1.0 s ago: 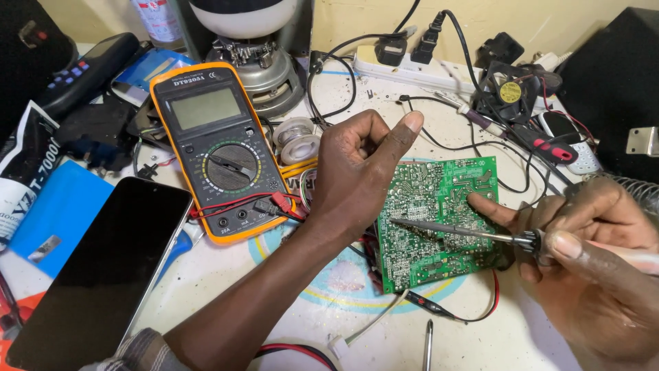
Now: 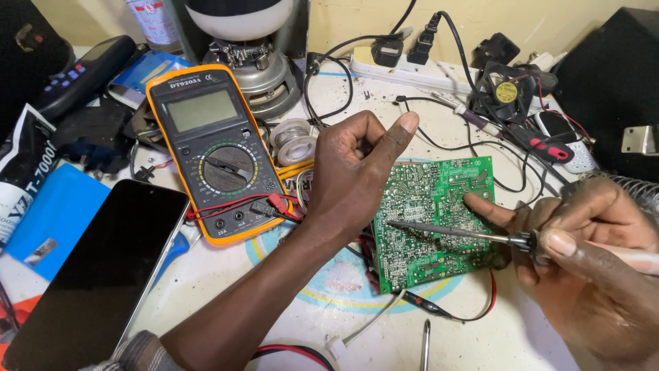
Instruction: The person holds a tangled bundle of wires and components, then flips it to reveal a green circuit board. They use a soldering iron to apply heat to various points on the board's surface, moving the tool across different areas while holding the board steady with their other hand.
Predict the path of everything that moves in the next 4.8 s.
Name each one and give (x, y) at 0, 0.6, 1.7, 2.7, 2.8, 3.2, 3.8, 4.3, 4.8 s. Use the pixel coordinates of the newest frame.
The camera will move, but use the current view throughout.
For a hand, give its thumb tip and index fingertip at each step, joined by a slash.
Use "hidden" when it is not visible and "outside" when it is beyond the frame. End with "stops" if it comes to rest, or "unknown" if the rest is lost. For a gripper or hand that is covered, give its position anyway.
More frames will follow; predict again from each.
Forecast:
soldering iron: (525, 241) (525, 241) (525, 239) (525, 239) (526, 239) (538, 233) (548, 236) stops
right hand: (555, 233)/(563, 243) (554, 229)/(569, 245) (556, 226)/(566, 246) (556, 223)/(565, 246) (555, 221)/(562, 240) (571, 229)/(581, 239) (586, 239)/(594, 238) stops

